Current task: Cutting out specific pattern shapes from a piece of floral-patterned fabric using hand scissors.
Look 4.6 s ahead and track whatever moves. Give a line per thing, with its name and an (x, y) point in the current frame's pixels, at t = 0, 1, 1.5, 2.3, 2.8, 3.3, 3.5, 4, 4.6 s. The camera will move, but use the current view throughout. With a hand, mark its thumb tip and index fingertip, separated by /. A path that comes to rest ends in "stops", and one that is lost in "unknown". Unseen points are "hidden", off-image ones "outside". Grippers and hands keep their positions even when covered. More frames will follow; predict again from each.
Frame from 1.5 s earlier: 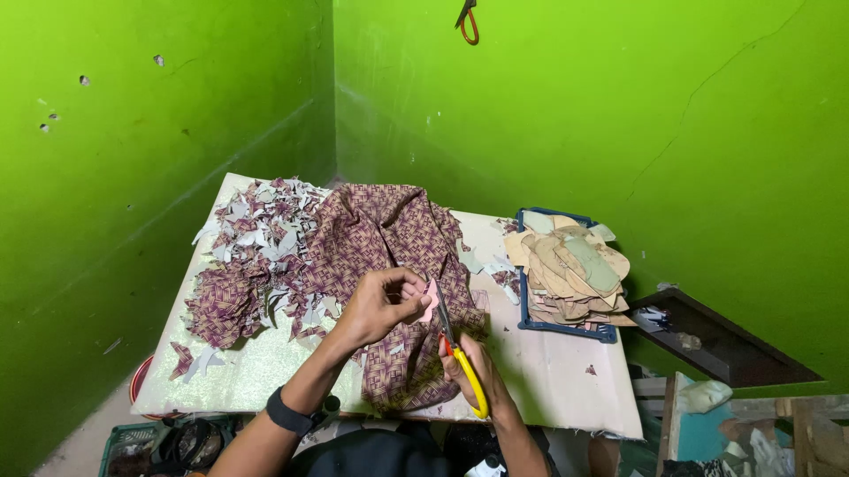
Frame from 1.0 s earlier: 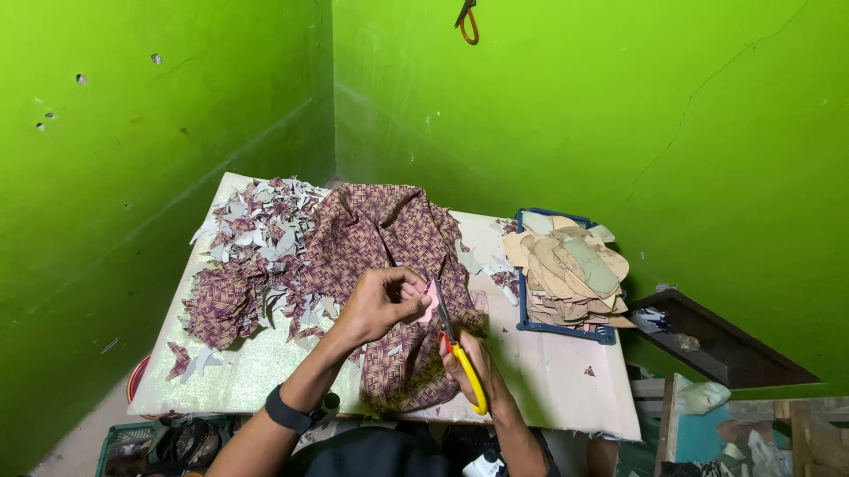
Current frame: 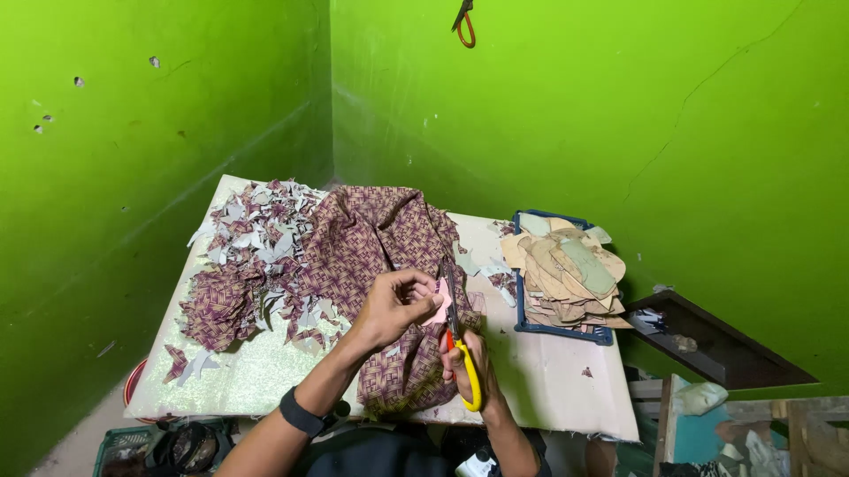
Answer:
scissors with yellow and red handles: (456, 341) (462, 339) (455, 345) (456, 343) (459, 341) (481, 330) (503, 313) (535, 292) (554, 272)
small pink paper template: (439, 303) (436, 305) (436, 311) (437, 310) (441, 307) (471, 297) (488, 293) (516, 298) (513, 281)
small floral fabric cutout: (443, 302) (441, 305) (440, 310) (441, 308) (445, 306) (473, 297) (492, 292) (514, 295) (512, 277)
left hand: (439, 299)/(435, 295) (435, 304)/(434, 297) (432, 310)/(435, 301) (435, 308)/(436, 298) (439, 306)/(441, 298) (467, 298)/(469, 290) (478, 298)/(479, 291) (516, 297)/(506, 263) (520, 294)/(514, 291)
right hand: (456, 356)/(445, 352) (455, 354)/(451, 351) (454, 361)/(443, 352) (457, 361)/(443, 349) (454, 360)/(454, 359) (476, 338)/(473, 348) (482, 319)/(496, 321) (512, 301)/(525, 295) (531, 278)/(542, 276)

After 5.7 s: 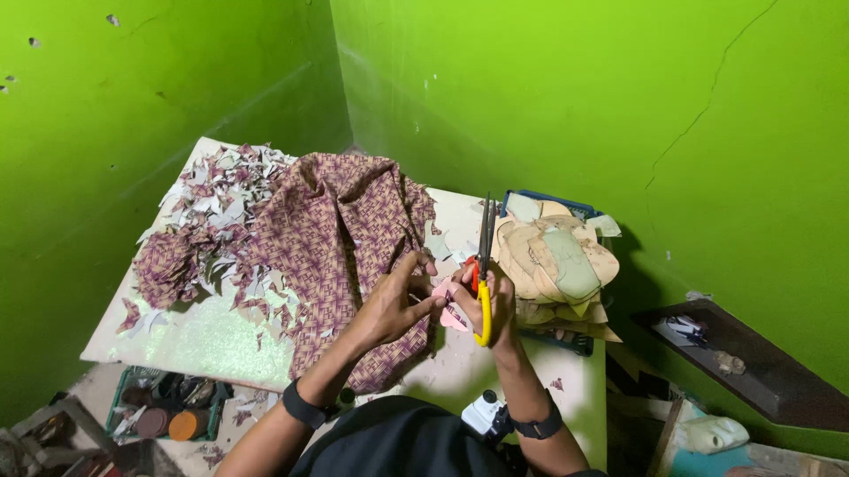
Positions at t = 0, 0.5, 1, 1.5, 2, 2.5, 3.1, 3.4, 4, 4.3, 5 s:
scissors with yellow and red handles: (482, 280) (497, 275) (496, 276) (468, 313) (466, 313) (490, 269) (488, 270) (468, 310) (445, 329) stops
small pink paper template: (448, 301) (448, 291) (440, 286) (408, 262) (413, 274) (424, 300) (427, 301) (400, 271) stops
small floral fabric cutout: (450, 299) (452, 293) (447, 286) (415, 263) (419, 274) (431, 300) (433, 301) (408, 268) stops
left hand: (441, 300)/(430, 272) (444, 301)/(445, 289) (438, 304)/(441, 279) (411, 279)/(410, 249) (409, 291)/(415, 257) (424, 318)/(435, 285) (424, 321)/(440, 281) (396, 286)/(407, 239) (404, 286)/(413, 244) stops
right hand: (455, 286)/(466, 282) (466, 274)/(479, 274) (465, 276)/(477, 276) (455, 326)/(459, 321) (448, 322)/(453, 313) (451, 272)/(467, 268) (453, 272)/(464, 270) (450, 312)/(448, 303) (430, 340)/(440, 329) stops

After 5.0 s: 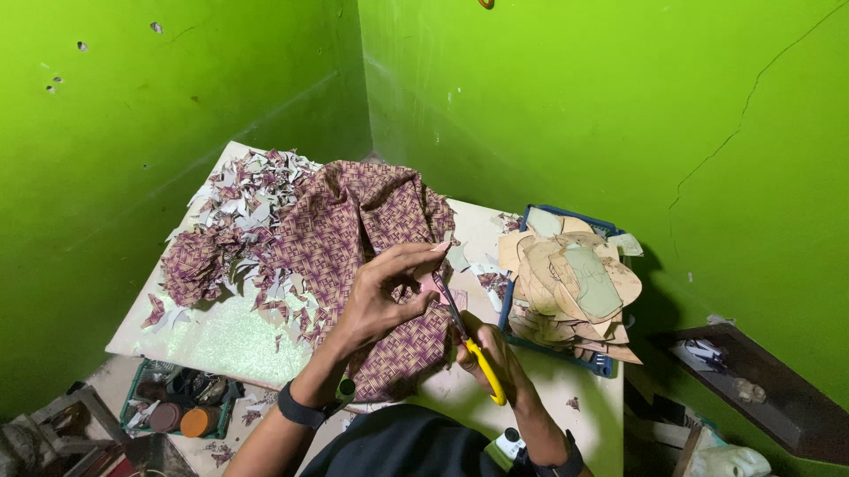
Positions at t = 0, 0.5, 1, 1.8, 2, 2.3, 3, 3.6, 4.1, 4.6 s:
scissors with yellow and red handles: (466, 338) (467, 339) (468, 341) (469, 339) (468, 338) (466, 336) (468, 337) (493, 357) (491, 362) (487, 362)
small pink paper template: (430, 281) (431, 282) (434, 284) (435, 283) (433, 283) (431, 284) (433, 286) (406, 309) (412, 326) (412, 330)
small floral fabric cutout: (440, 274) (442, 274) (446, 275) (446, 276) (444, 276) (442, 277) (443, 279) (413, 315) (415, 334) (414, 339)
left hand: (429, 294)/(440, 252) (432, 295)/(443, 252) (435, 298)/(448, 253) (435, 297)/(448, 252) (435, 295)/(445, 251) (435, 299)/(446, 252) (438, 303)/(448, 258) (388, 334)/(425, 296) (388, 351)/(438, 323) (387, 354)/(440, 331)
right hand: (455, 352)/(459, 338) (459, 361)/(466, 337) (457, 360)/(467, 345) (458, 363)/(471, 327) (454, 365)/(470, 333) (453, 371)/(471, 342) (451, 364)/(469, 341) (512, 387)/(487, 370) (514, 388)/(486, 370) (507, 393)/(490, 370)

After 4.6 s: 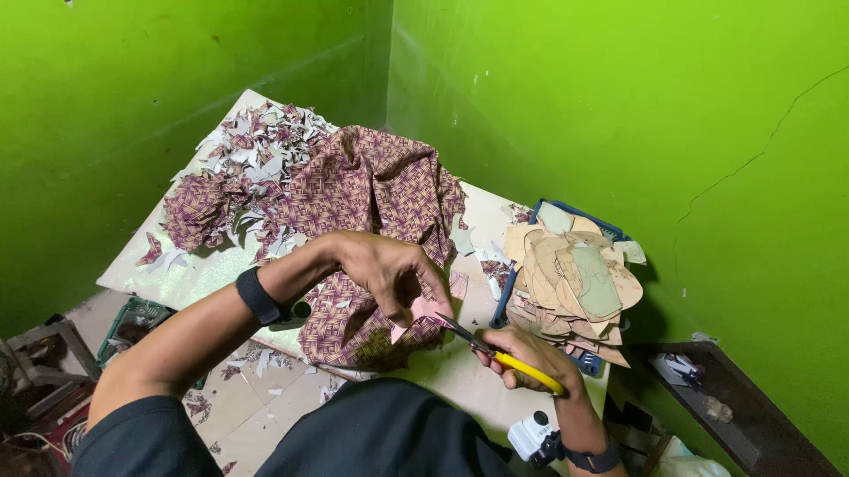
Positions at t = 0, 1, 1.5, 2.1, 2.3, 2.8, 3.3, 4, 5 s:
scissors with yellow and red handles: (491, 352) (484, 350) (482, 347) (485, 341) (482, 339) (484, 306) (468, 294) (463, 293) (374, 309)
small pink paper template: (422, 310) (411, 318) (415, 320) (427, 266) (419, 261) (420, 263) (431, 266) (422, 290) hidden
small floral fabric cutout: (423, 319) (416, 324) (419, 325) (437, 272) (431, 262) (432, 265) (437, 267) (419, 283) (349, 291)
left hand: (394, 331)/(450, 315) (399, 326)/(453, 318) (407, 327)/(457, 318) (417, 291)/(456, 254) (419, 281)/(441, 238) (428, 275)/(433, 241) (441, 282)/(424, 254) (417, 295)/(421, 272) (326, 302)/(332, 287)
right hand: (510, 385)/(490, 361) (501, 383)/(494, 364) (506, 379)/(492, 363) (482, 321)/(477, 348) (491, 369)/(478, 356) (453, 317)/(475, 314) (449, 298)/(464, 296) (439, 296)/(455, 294) (348, 307)/(360, 308)

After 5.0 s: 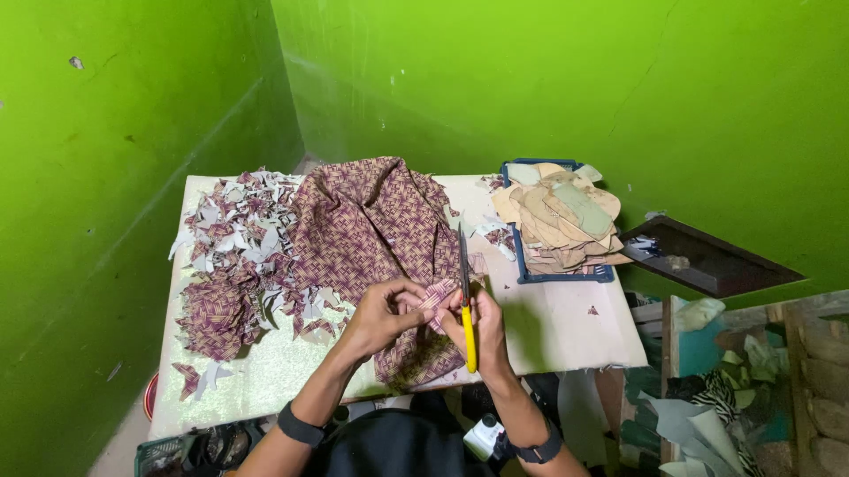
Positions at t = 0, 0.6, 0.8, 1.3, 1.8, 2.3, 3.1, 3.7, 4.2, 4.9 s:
scissors with yellow and red handles: (466, 301) (452, 352) (451, 349) (450, 347) (443, 342) (443, 338) (454, 334) (472, 335) (500, 318) (506, 315)
small floral fabric cutout: (439, 297) (385, 263) (393, 269) (405, 284) (419, 296) (419, 291) (432, 287) (457, 289) (433, 279) (464, 286)
left hand: (430, 315)/(425, 300) (383, 280)/(380, 276) (392, 284)/(391, 280) (401, 293)/(400, 289) (414, 302)/(411, 299) (415, 300)/(414, 299) (431, 290)/(430, 287) (458, 296)/(453, 296) (432, 292)/(429, 288) (462, 285)/(457, 286)
right hand: (441, 311)/(454, 306) (436, 367)/(455, 358) (436, 364)/(453, 353) (433, 362)/(450, 350) (425, 361)/(442, 342) (425, 359)/(441, 342) (436, 344)/(450, 338) (462, 349)/(464, 347) (495, 337)/(512, 317) (515, 328)/(518, 315)

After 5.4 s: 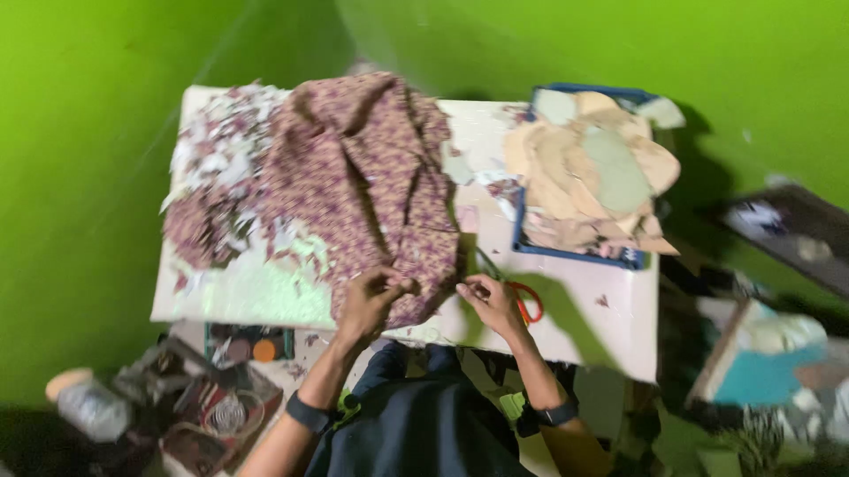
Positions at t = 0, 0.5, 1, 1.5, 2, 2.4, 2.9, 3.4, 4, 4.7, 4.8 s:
small pink paper template: hidden hidden hidden hidden hidden (141, 220) (111, 224) (193, 297) (375, 352) (425, 362) (410, 362)
small floral fabric cutout: (414, 285) (302, 338) (191, 405) (164, 329) (173, 237) (177, 215) hidden hidden hidden hidden hidden
left hand: (404, 286)/(405, 281) (294, 346)/(291, 331) (171, 417)/(176, 411) (142, 338)/(147, 337) (153, 249)/(155, 251) (152, 214)/(150, 215) (103, 222)/(105, 204) (186, 276)/(194, 281) (335, 307)/(330, 291) (347, 289)/(360, 278) (341, 279)/(357, 267)
right hand: (459, 290)/(468, 283) (328, 345)/(325, 336) (211, 394)/(216, 389) (184, 316)/(190, 315) (190, 228)/(197, 230) (189, 208)/(195, 202) (132, 239)/(142, 216) (199, 307)/(203, 300) (384, 364)/(384, 354) (428, 356)/(429, 349) (414, 355)/(420, 322)

